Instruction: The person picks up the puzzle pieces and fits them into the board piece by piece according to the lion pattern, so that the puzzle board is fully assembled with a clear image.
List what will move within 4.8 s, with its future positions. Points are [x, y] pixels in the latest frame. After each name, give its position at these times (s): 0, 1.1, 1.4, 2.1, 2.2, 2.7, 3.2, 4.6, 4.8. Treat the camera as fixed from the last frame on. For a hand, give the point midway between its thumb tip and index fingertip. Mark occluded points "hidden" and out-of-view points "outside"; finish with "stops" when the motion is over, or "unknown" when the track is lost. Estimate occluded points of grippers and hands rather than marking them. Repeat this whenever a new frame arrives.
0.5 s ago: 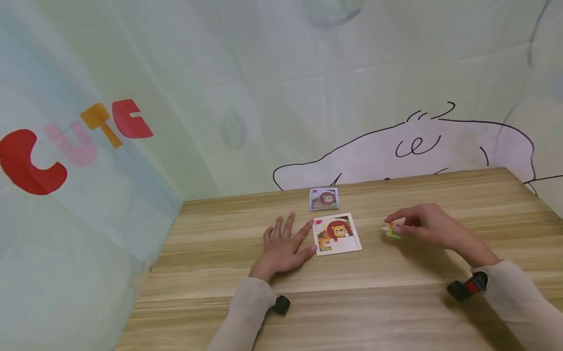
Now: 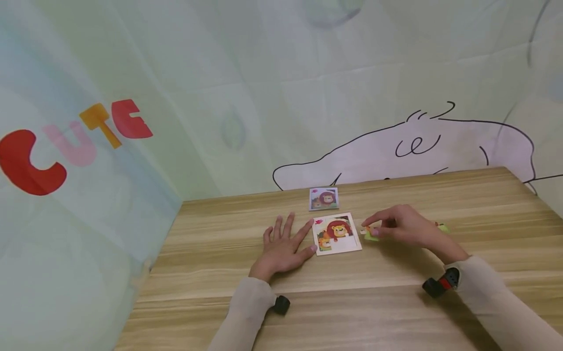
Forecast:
green and orange puzzle piece: [369, 234] [341, 241] [337, 243] stops
right hand: [356, 229] [325, 237] [321, 240] [321, 240] [320, 240] [322, 231] [324, 232] [346, 217] [355, 217]

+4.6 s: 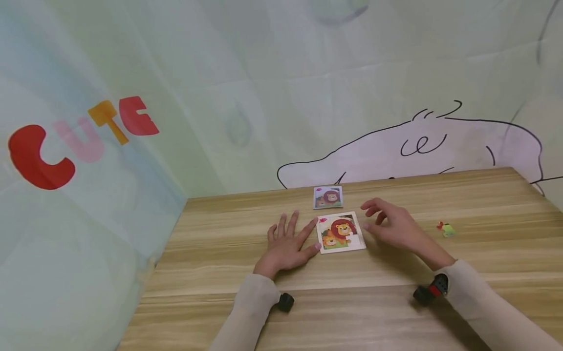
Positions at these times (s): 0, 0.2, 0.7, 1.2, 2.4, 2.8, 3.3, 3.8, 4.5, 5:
green puzzle piece with red tip: [447, 229] [447, 229] hidden hidden [447, 229] [446, 228] [435, 229] [414, 227] [382, 229] [365, 234]
right hand: [351, 216] [359, 216] [380, 212] [404, 213] [434, 227] [435, 227] [426, 223] [406, 222] [371, 225] [355, 228]

